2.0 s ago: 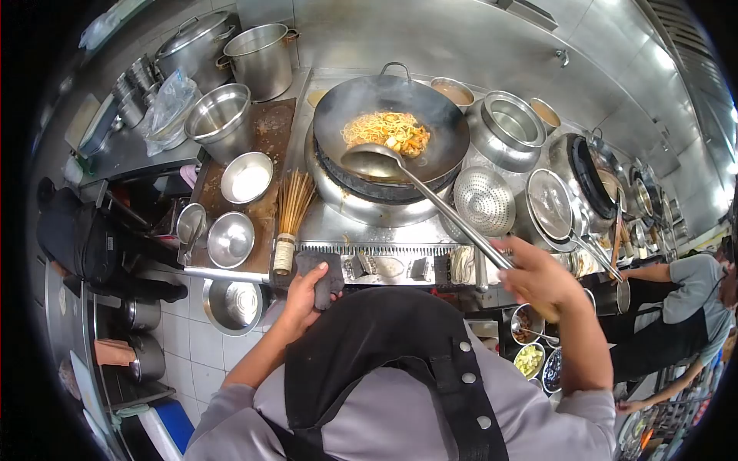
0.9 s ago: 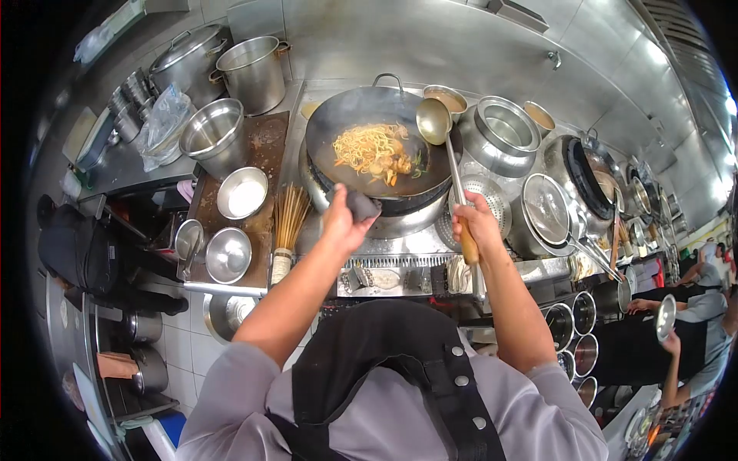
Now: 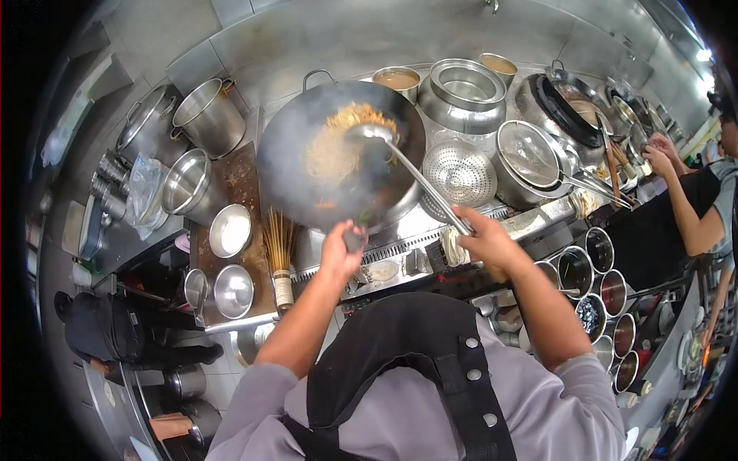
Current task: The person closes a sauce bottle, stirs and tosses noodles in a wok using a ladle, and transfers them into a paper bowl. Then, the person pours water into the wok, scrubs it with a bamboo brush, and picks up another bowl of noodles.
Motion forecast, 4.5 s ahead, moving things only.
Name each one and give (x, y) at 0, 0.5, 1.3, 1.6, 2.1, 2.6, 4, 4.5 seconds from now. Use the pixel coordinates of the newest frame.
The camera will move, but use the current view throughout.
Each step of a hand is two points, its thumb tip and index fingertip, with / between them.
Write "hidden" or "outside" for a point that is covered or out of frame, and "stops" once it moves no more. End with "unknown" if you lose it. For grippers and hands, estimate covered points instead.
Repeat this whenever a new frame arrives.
black wok: (341, 153) (338, 154) (334, 167) (336, 177) (331, 176) (308, 157) (370, 165) (366, 206)
long metal ladle with wooden handle: (422, 182) (404, 195) (407, 209) (397, 193) (410, 185) (437, 161) (405, 234) (391, 287)
dark grey cloth: (354, 240) (351, 236) (336, 230) (348, 280) (345, 276) (320, 243) (342, 274) (325, 280)
stir-fried noodles with vegetables: (348, 138) (339, 148) (336, 154) (335, 131) (329, 130) (311, 143) (348, 184) (361, 228)
left hand: (351, 219)/(348, 222) (344, 215)/(343, 218) (332, 209)/(331, 211) (346, 253)/(344, 253) (343, 251)/(342, 251) (327, 232)/(317, 218) (344, 249)/(339, 253) (335, 259)/(332, 262)
right hand: (463, 239)/(456, 208) (453, 250)/(443, 219) (477, 265)/(462, 231) (451, 254)/(440, 219) (448, 257)/(445, 221) (455, 216)/(460, 186) (440, 297)/(438, 287) (400, 333)/(398, 325)

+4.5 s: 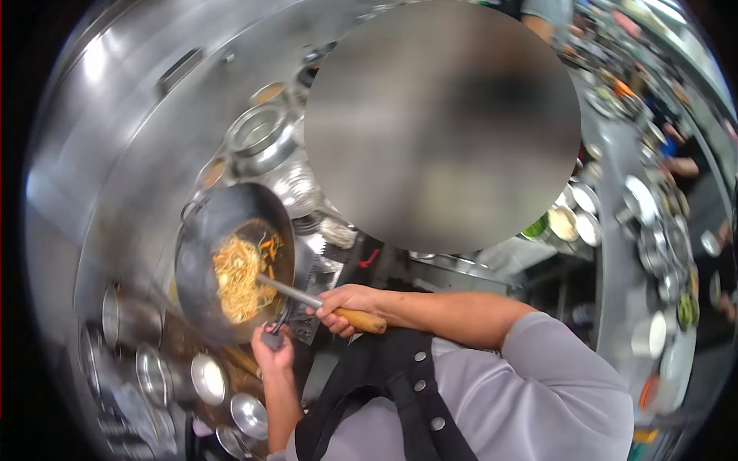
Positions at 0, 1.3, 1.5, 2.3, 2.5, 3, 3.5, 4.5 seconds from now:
black wok: (235, 263) (681, 301) (684, 300) (700, 261) (698, 264) (699, 267) (702, 276) (706, 277)
long metal ladle with wooden handle: (295, 294) (690, 354) (694, 364) (671, 384) (663, 387) (671, 380) (686, 368) (713, 311)
dark grey cloth: (272, 339) (639, 331) (648, 323) (666, 285) (665, 284) (667, 288) (672, 292) (676, 293)
stir-fried noodles with vegetables: (242, 278) (683, 279) (674, 300) (686, 330) (678, 331) (666, 340) stops
left hand: (263, 319)/(264, 323) (650, 324)/(647, 321) (657, 317)/(655, 314) (671, 284)/(672, 281) (670, 284)/(671, 281) (674, 284)/(674, 281) (677, 290)/(677, 288) (682, 294)/(682, 288)
right hand: (318, 311)/(315, 309) (669, 404)/(671, 386) (686, 398)/(686, 381) (658, 422)/(660, 408) (645, 423)/(650, 411) (642, 431)/(660, 417) (668, 432)/(685, 406) (695, 342)/(701, 331)

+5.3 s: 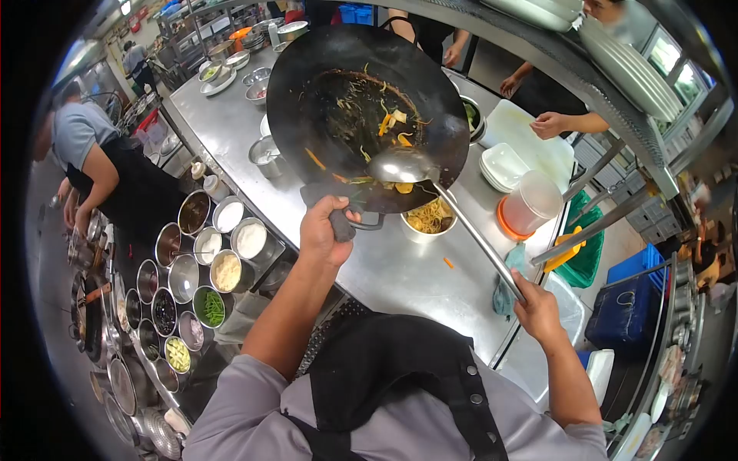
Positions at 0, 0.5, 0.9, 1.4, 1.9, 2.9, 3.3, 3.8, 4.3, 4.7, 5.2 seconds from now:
long metal ladle with wooden handle: (466, 222) (471, 234) (490, 223) (502, 214) (519, 229) (500, 189) (464, 160) (505, 166) (531, 236) (516, 225) (550, 234)
dark grey cloth: (332, 211) (332, 208) (324, 211) (336, 194) (347, 191) (334, 196) (341, 204) (341, 205) (349, 195) (349, 194) (333, 196)
left hand: (341, 198)/(338, 193) (343, 196)/(339, 190) (335, 194)/(332, 191) (345, 178)/(338, 176) (357, 176)/(347, 171) (343, 179)/(336, 177) (350, 184)/(346, 182) (349, 184)/(341, 184) (357, 178)/(348, 175) (356, 176)/(348, 173) (341, 176)/(331, 174)
right hand: (518, 294)/(513, 257) (513, 305)/(512, 270) (545, 282)/(535, 258) (565, 287)/(551, 247) (574, 320)/(568, 278) (557, 287)/(550, 245) (512, 241)/(503, 197) (547, 243)/(539, 200) (602, 314)/(591, 275) (595, 300)/(577, 264) (583, 347)/(590, 304)

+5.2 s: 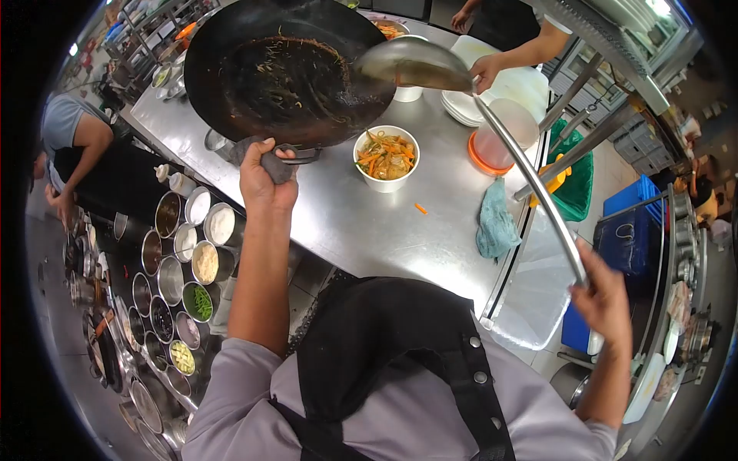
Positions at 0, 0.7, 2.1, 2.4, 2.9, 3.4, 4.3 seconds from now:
black wok: (291, 74) (216, 174) outside stops
long metal ladle with wooden handle: (519, 159) (438, 258) hidden outside outside hidden hidden
dark grey cloth: (268, 159) (217, 313) outside outside outside outside outside
left hand: (271, 138)/(262, 138) (200, 287)/(197, 287) outside outside outside outside outside
right hand: (578, 289)/(579, 238) (478, 348)/(477, 300) outside outside (152, 447)/(148, 444) unknown

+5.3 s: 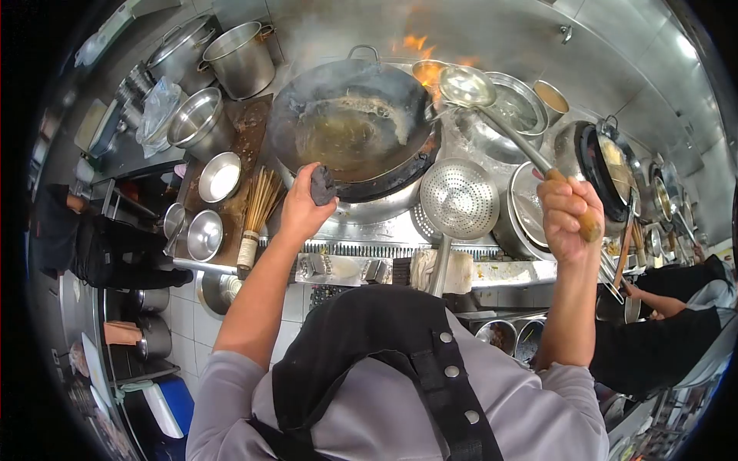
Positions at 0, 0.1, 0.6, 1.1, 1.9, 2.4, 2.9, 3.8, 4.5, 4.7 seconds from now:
long metal ladle with wooden handle: (513, 136) (507, 148) (493, 149) (420, 266) (362, 215) stops
dark grey cloth: (322, 186) (322, 184) (322, 185) (270, 233) (217, 272) (210, 289) (218, 306) (240, 367) (235, 352) (242, 354)
bamboo wok brush: (256, 219) (256, 219) (256, 219) (256, 219) (257, 220) (247, 134) (314, 115) (316, 105) (282, 124) (301, 102)
left hand: (334, 196)/(318, 162) (335, 196)/(318, 162) (337, 196)/(319, 164) (283, 250)/(271, 212) (218, 266)/(225, 255) (210, 285)/(216, 275) (220, 297)/(220, 292) (256, 367)/(245, 358) (241, 348)/(236, 348) (246, 350)/(243, 350)
right hand: (579, 177)/(574, 181) (574, 196)/(569, 193) (487, 245)/(498, 195) (426, 343)/(444, 319) (244, 246)/(263, 217) (248, 194)/(258, 147) (323, 113)/(326, 106) (317, 112)/(322, 106) (286, 126)/(286, 114) (306, 117)/(307, 104)

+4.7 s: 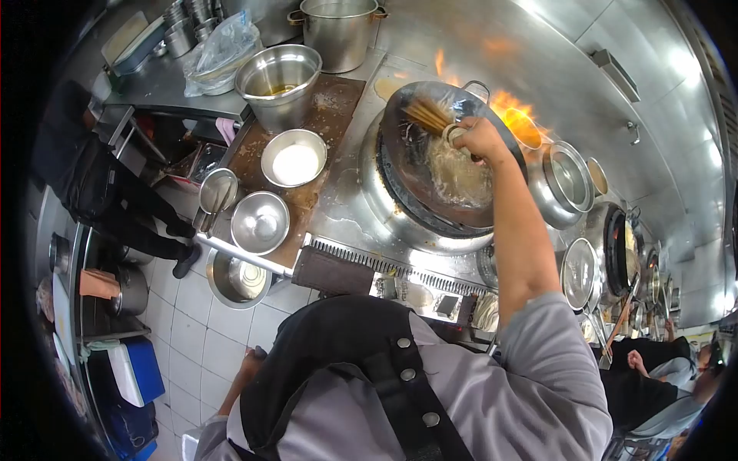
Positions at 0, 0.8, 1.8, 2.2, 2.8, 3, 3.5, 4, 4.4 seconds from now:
dark grey cloth: (258, 354) (456, 223) (470, 232) (470, 230) (468, 230) (468, 230) (464, 230) (455, 224) (457, 224)
bamboo wok brush: (439, 122) (460, 178) (496, 149) (496, 145) (488, 169) (506, 151) (494, 148) (472, 153) (468, 158)
left hand: (266, 351)/(258, 349) (448, 237)/(468, 199) (464, 248)/(483, 214) (467, 244)/(485, 213) (463, 243)/(477, 213) (466, 245)/(482, 212) (458, 243)/(477, 212) (451, 242)/(465, 208) (454, 240)/(469, 207)
right hand: (458, 149)/(455, 133) (478, 195)/(472, 182) (504, 173)/(500, 162) (508, 170)/(505, 163) (511, 198)/(505, 182) (521, 173)/(514, 161) (501, 171)/(499, 159) (480, 182)/(477, 170) (478, 185)/(474, 178)

